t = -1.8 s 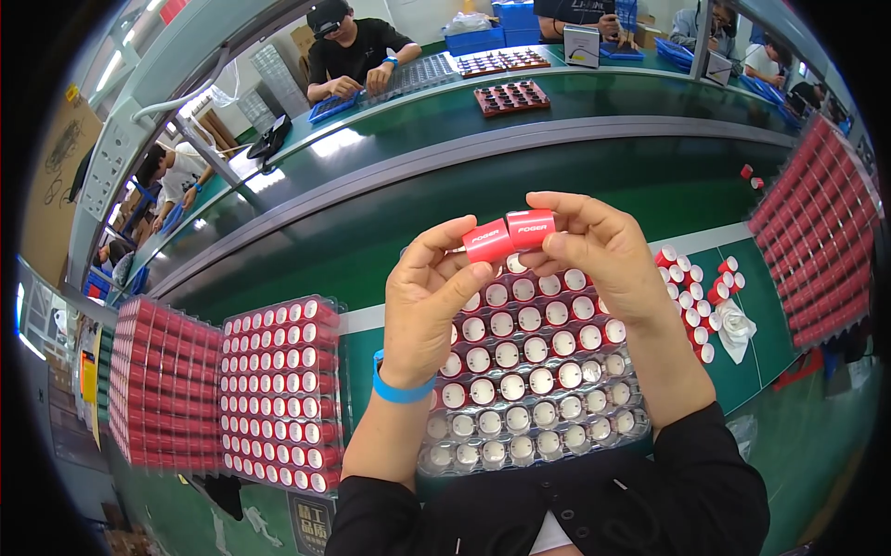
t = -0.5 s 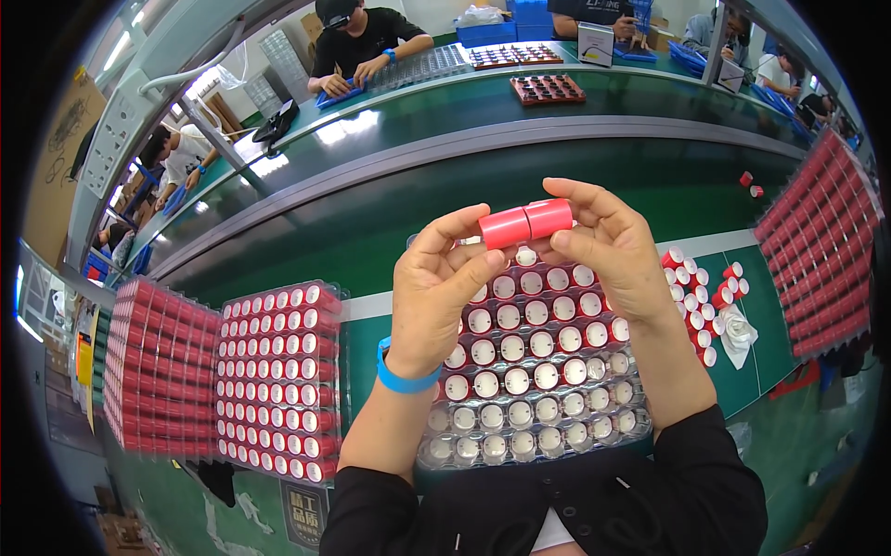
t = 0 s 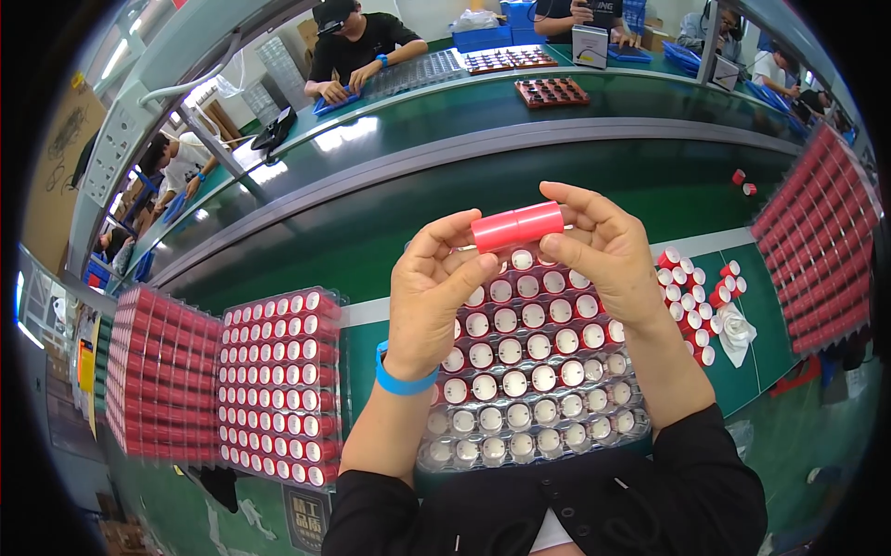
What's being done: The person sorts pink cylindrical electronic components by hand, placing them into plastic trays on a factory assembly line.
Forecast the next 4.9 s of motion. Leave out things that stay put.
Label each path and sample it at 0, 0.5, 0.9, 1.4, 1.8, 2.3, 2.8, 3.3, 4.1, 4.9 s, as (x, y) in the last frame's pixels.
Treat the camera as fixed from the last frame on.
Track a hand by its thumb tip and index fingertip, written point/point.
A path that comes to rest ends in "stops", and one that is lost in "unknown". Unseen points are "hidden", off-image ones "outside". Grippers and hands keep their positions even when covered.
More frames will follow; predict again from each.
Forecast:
pink cylindrical component: (494, 232) (495, 237) (496, 235) (500, 235) (495, 238) (497, 244) (499, 243) (516, 295) (603, 361) (600, 367)
pink cylindrical component: (540, 221) (538, 225) (542, 227) (543, 222) (538, 224) (542, 233) (536, 240) (549, 279) (625, 357) (624, 360)
pink cylindrical component: (738, 177) (738, 177) (738, 177) (738, 177) (738, 177) (738, 177) (738, 177) (738, 177) (738, 177) (702, 180)
pink cylindrical component: (749, 189) (749, 189) (749, 189) (749, 189) (749, 189) (749, 189) (749, 189) (749, 189) (749, 189) (700, 181)
left hand: (491, 260)/(476, 216) (491, 263)/(474, 217) (491, 258)/(477, 210) (505, 268)/(484, 216) (503, 266)/(482, 219) (508, 270)/(490, 224) (503, 264)/(492, 224) (491, 260)/(519, 289) (601, 374)/(607, 341) (423, 338)/(400, 309)
right hand: (550, 241)/(543, 188) (550, 248)/(541, 194) (549, 238)/(539, 197) (548, 243)/(543, 191) (544, 248)/(540, 194) (542, 260)/(545, 209) (537, 255)/(542, 233) (556, 238)/(544, 275) (623, 371)/(624, 342) (688, 182)/(707, 167)

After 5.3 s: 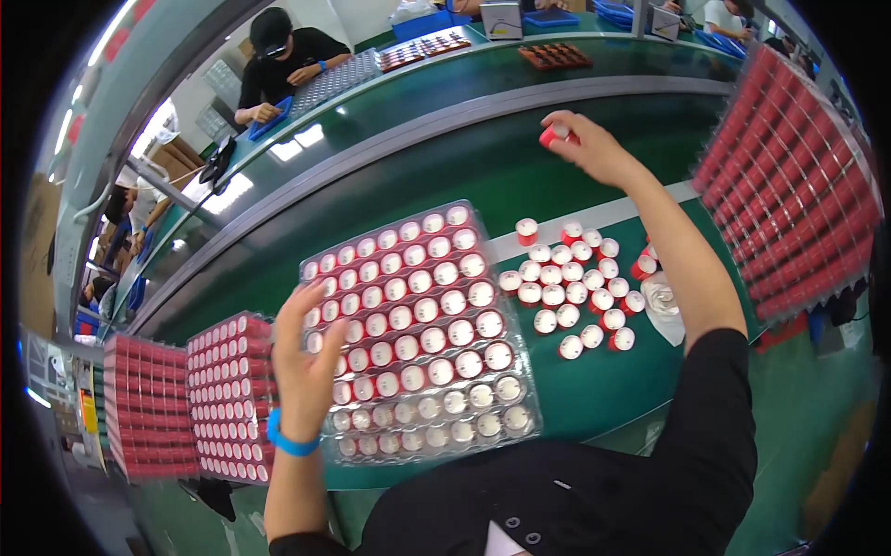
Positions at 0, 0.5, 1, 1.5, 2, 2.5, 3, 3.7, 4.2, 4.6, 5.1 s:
pink cylindrical component: (551, 138) (270, 334) (269, 314) (270, 307) (270, 305) (270, 305) (280, 297) (282, 297) (281, 293) (277, 297) (288, 295)
pink cylindrical component: (571, 140) (250, 356) (253, 321) (260, 307) (261, 301) (261, 300) (269, 294) (277, 287) (277, 289) (281, 288) (289, 285)
left hand: (339, 327)/(321, 289) (363, 311)/(327, 258) (340, 317)/(324, 262) (335, 311)/(316, 261) (332, 308)/(314, 259) (327, 304)/(310, 257) (331, 301)/(323, 255) (335, 301)/(322, 257) (331, 296)/(321, 254) (341, 300)/(320, 256) (349, 298)/(329, 260)
right hand: (553, 146)/(547, 125) (390, 307)/(348, 242) (369, 307)/(348, 262) (373, 292)/(355, 258) (374, 289)/(347, 245) (368, 286)/(348, 236) (372, 284)/(353, 233) (372, 278)/(358, 229) (370, 278)/(357, 226) (370, 274)/(362, 225) (370, 270)/(364, 227)

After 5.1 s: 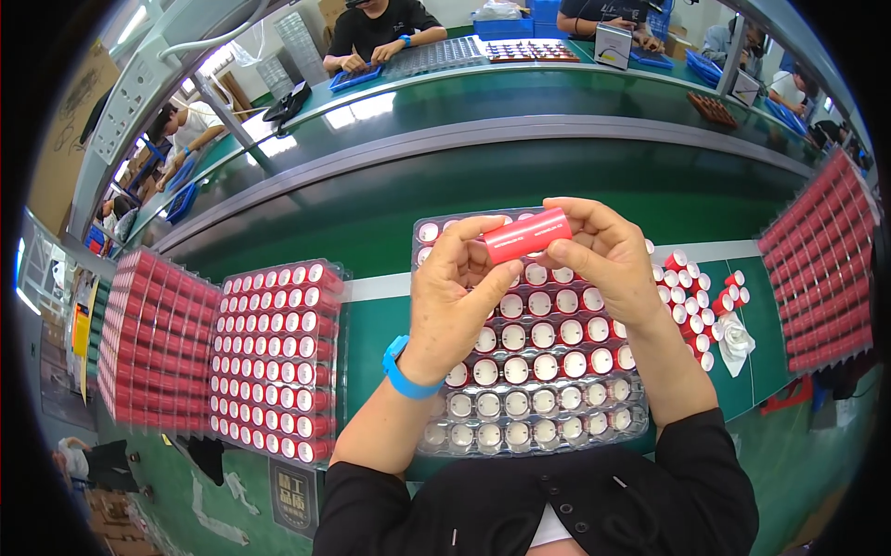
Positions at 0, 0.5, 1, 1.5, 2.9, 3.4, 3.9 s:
pink cylindrical component: (507, 242) (506, 243) (509, 253) (515, 253) (512, 326) (491, 327) (440, 360)
pink cylindrical component: (548, 229) (546, 227) (551, 237) (545, 241) (546, 330) (529, 325) (488, 366)
left hand: (517, 268)/(504, 222) (515, 268)/(501, 223) (519, 273)/(505, 236) (521, 276)/(507, 230) (477, 306)/(516, 287) (450, 307)/(501, 298) (408, 345)/(445, 329)
right hand: (556, 245)/(548, 201) (552, 248)/(545, 201) (551, 260)/(546, 207) (544, 268)/(551, 238) (536, 314)/(535, 307) (537, 307)/(531, 305) (473, 350)/(463, 342)

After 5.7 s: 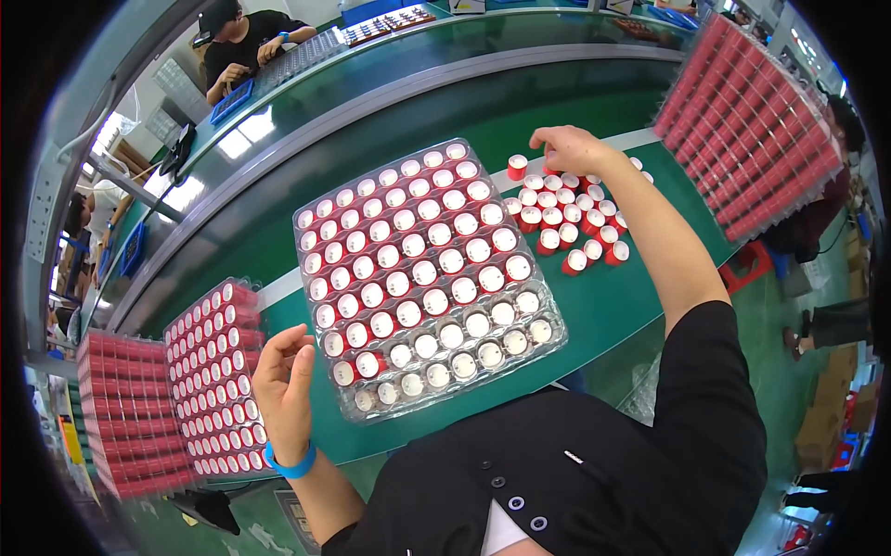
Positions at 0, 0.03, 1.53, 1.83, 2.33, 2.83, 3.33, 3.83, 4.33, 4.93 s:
pink cylindrical component: (517, 167) (517, 167) (382, 233) (388, 232) (388, 227) (392, 228) (393, 230) (397, 234) (363, 244) (420, 253)
pink cylindrical component: (551, 163) (551, 163) (407, 197) (410, 206) (410, 202) (412, 200) (413, 201) (420, 201) (416, 222) (501, 293)
left hand: (307, 349)/(302, 329) (305, 349)/(301, 329) (363, 243)/(354, 203) (376, 243)/(351, 207) (371, 242)/(347, 205) (374, 246)/(351, 207) (375, 247)/(350, 206) (388, 249)/(365, 206) (384, 264)/(370, 224) (448, 305)/(445, 254)
right hand: (548, 167)/(535, 145) (543, 165)/(528, 144) (420, 212)/(395, 175) (422, 219)/(397, 183) (419, 215)/(398, 174) (416, 217)/(399, 178) (417, 218)/(401, 166) (419, 227)/(397, 154) (414, 251)/(388, 195) (500, 328)/(490, 272)

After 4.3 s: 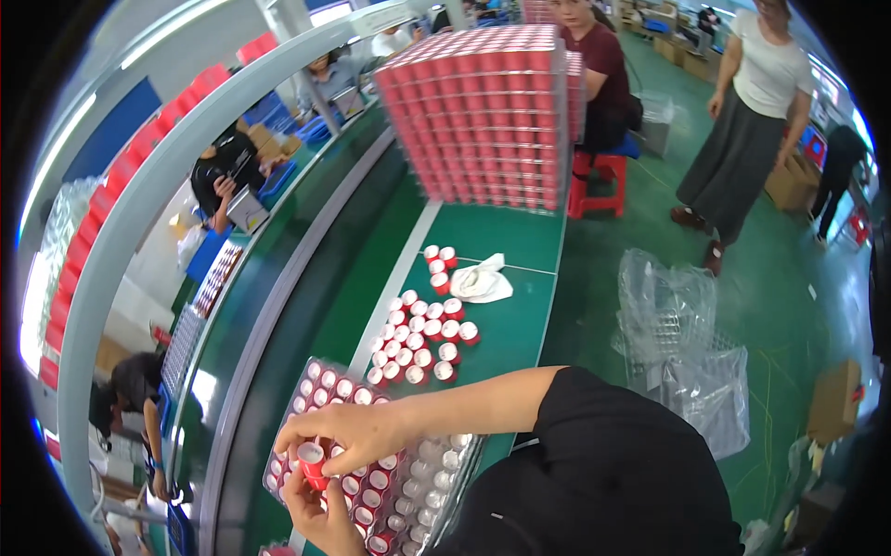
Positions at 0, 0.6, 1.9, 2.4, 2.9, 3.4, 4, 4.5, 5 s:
pink cylindrical component: (316, 474) (368, 466) (428, 513) (439, 498) (436, 516) (462, 505) (457, 542) outside outside
pink cylindrical component: (312, 456) (394, 456) (447, 489) (458, 476) (456, 493) (485, 479) (461, 513) outside outside
left hand: (329, 482)/(302, 465) (383, 478)/(354, 452) (446, 518)/(415, 499) (456, 504)/(424, 487) (451, 521)/(424, 503) (478, 510)/(447, 492) (475, 544)/(449, 533) outside outside
right hand: (328, 470)/(287, 451) (414, 473)/(371, 451) (461, 501)/(424, 489) (475, 488)/(436, 474) (474, 503)/(436, 488) (492, 492)/(474, 474) (475, 515)/(428, 490) outside outside

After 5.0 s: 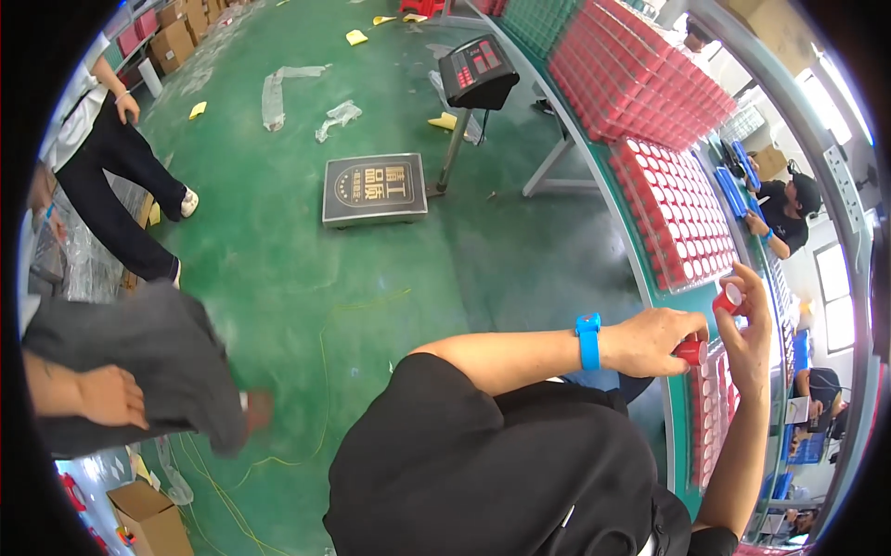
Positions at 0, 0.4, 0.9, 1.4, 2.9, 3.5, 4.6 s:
pink cylindrical component: (689, 352) (759, 335) (712, 140) (750, 123) (777, 371) (770, 377) (724, 392)
pink cylindrical component: (728, 297) (776, 343) (794, 330) (800, 342) (773, 400) (770, 397) (731, 411)
left hand: (684, 365)/(700, 339) (748, 349)/(766, 327) (724, 159)/(687, 97) (749, 142)/(744, 110) (778, 387)/(784, 367) (780, 359)/(772, 378) (715, 401)/(731, 389)
right hand: (727, 314)/(738, 268) (766, 360)/(789, 316) (786, 343)/(809, 302) (792, 354)/(816, 312) (773, 397)/(775, 383) (783, 399)/(772, 392) (724, 422)/(739, 405)

